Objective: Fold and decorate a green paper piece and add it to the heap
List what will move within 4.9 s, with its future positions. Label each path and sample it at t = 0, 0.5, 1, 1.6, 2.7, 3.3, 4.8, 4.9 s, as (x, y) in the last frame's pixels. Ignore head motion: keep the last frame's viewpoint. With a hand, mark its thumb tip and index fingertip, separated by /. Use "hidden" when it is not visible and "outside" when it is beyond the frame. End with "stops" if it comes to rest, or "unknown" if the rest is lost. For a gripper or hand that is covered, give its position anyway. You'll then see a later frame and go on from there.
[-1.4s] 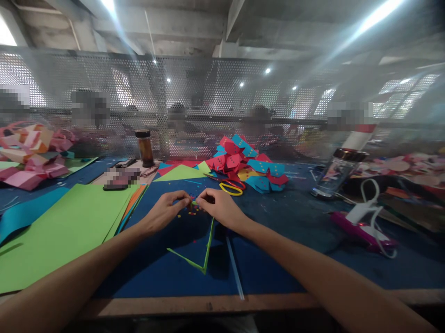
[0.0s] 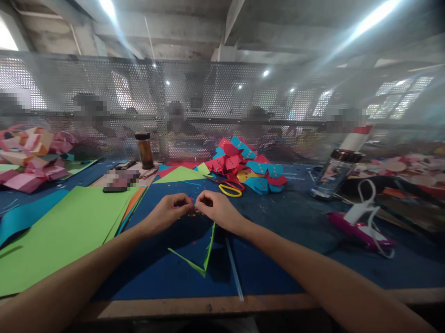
folded green paper with red dots: (207, 263) (208, 247) (215, 228) (212, 231) (191, 209) (189, 226) (191, 233) (191, 235)
left hand: (194, 205)/(193, 211) (195, 197)/(196, 210) (189, 199)/(198, 210) (197, 222)/(199, 216) (181, 187)/(180, 196) (185, 193)/(182, 205) (183, 197)/(180, 209) (182, 199)/(179, 212)
right hand: (197, 204)/(197, 208) (204, 189)/(204, 193) (213, 179)/(214, 183) (214, 179)/(215, 182) (206, 187)/(208, 191) (197, 193)/(190, 187) (187, 198)/(185, 197) (187, 199)/(185, 198)

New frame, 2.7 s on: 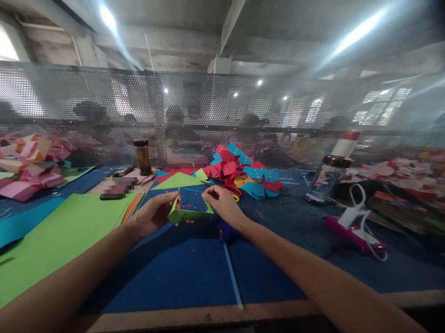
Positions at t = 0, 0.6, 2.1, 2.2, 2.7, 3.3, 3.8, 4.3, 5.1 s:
folded green paper with red dots: (189, 216) (187, 233) (189, 239) (189, 242) stops
left hand: (179, 193)/(177, 203) (183, 199)/(180, 211) (181, 204)/(177, 216) (180, 205)/(177, 218) (182, 210)/(180, 221) (183, 208)/(182, 218) (182, 206)/(181, 215) (185, 210)/(181, 218) (187, 207)/(182, 217)
right hand: (203, 193)/(205, 197) (194, 200)/(187, 193) (184, 204)/(183, 203) (184, 205)/(183, 204) (185, 209)/(184, 209) (183, 207)/(182, 206) (184, 206)/(182, 205) (184, 209)/(185, 208) (183, 209)/(188, 210)

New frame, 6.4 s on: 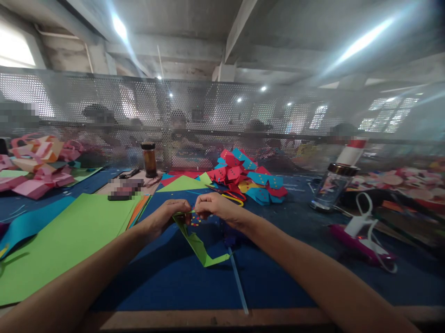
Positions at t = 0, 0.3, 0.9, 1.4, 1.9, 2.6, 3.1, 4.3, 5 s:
folded green paper with red dots: (197, 247) (197, 247) (198, 248) (193, 240) (185, 223) (188, 215) (192, 203) (196, 202) (197, 197)
left hand: (193, 207)/(190, 217) (193, 208)/(189, 217) (193, 208)/(190, 216) (183, 198)/(182, 204) (180, 196)/(180, 200) (181, 195)/(181, 197) (177, 191)/(179, 195) (180, 195)/(181, 189) (179, 194)/(178, 185)
right hand: (195, 210)/(198, 212) (196, 209)/(198, 213) (189, 210)/(198, 214) (200, 187)/(202, 195) (195, 238)/(199, 236) (205, 212)/(206, 215) (209, 202)/(211, 206) (214, 196)/(214, 201) (217, 193)/(216, 197)

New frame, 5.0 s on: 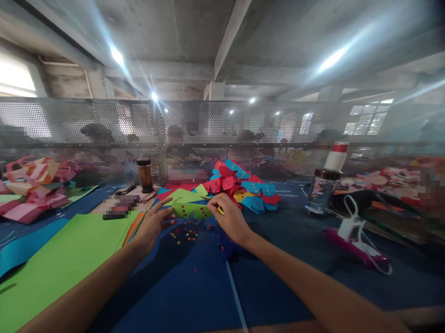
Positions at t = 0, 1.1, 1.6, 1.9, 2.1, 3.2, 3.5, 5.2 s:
folded green paper with red dots: (191, 210) (234, 164) (233, 159) (230, 161) stops
left hand: (174, 208)/(173, 199) (181, 216)/(178, 209) (181, 216)/(178, 209) (182, 215)/(179, 209) (182, 216)/(178, 209) (181, 216)/(178, 210) (183, 215)/(180, 209) (126, 251)/(129, 233)
right hand: (211, 205)/(210, 209) (249, 162)/(247, 164) (242, 158)/(244, 156) (239, 159)/(240, 157) (238, 160)/(240, 159) (244, 158)/(246, 156) (241, 150)/(239, 152) (229, 221)/(227, 226)

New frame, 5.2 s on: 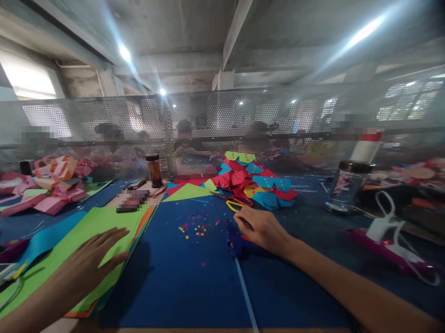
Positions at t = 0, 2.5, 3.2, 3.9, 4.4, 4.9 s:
blue hot glue gun with glue stick: (241, 244) (281, 239) (270, 228) (289, 239) stops
right hand: (239, 218)/(237, 223) (289, 242)/(282, 233) (262, 225)/(256, 219) (225, 227)/(221, 225) (229, 229)/(224, 226) (231, 219)/(230, 200)

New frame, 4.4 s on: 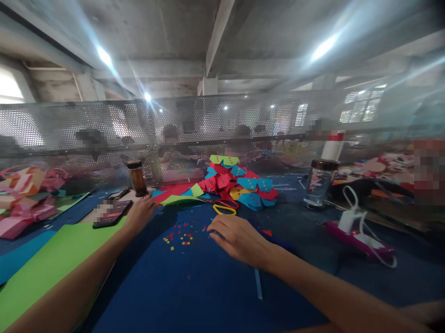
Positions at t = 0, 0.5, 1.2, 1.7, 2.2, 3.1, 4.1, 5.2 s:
plain green paper triangle: (175, 199) (168, 197) (185, 235) (183, 243) (187, 251) stops
left hand: (157, 204)/(158, 207) (138, 209)/(139, 207) (142, 249)/(146, 242) (164, 274)/(168, 254) (166, 276)/(167, 279) (177, 271)/(178, 277) (179, 267)/(176, 275) (179, 267)/(174, 275)
right hand: (213, 235)/(208, 232) (214, 225)/(212, 205) (207, 243)/(205, 235) (206, 254)/(204, 251) (208, 265)/(210, 261) (207, 267)/(210, 262) (198, 270)/(202, 265) (199, 268)/(206, 264)

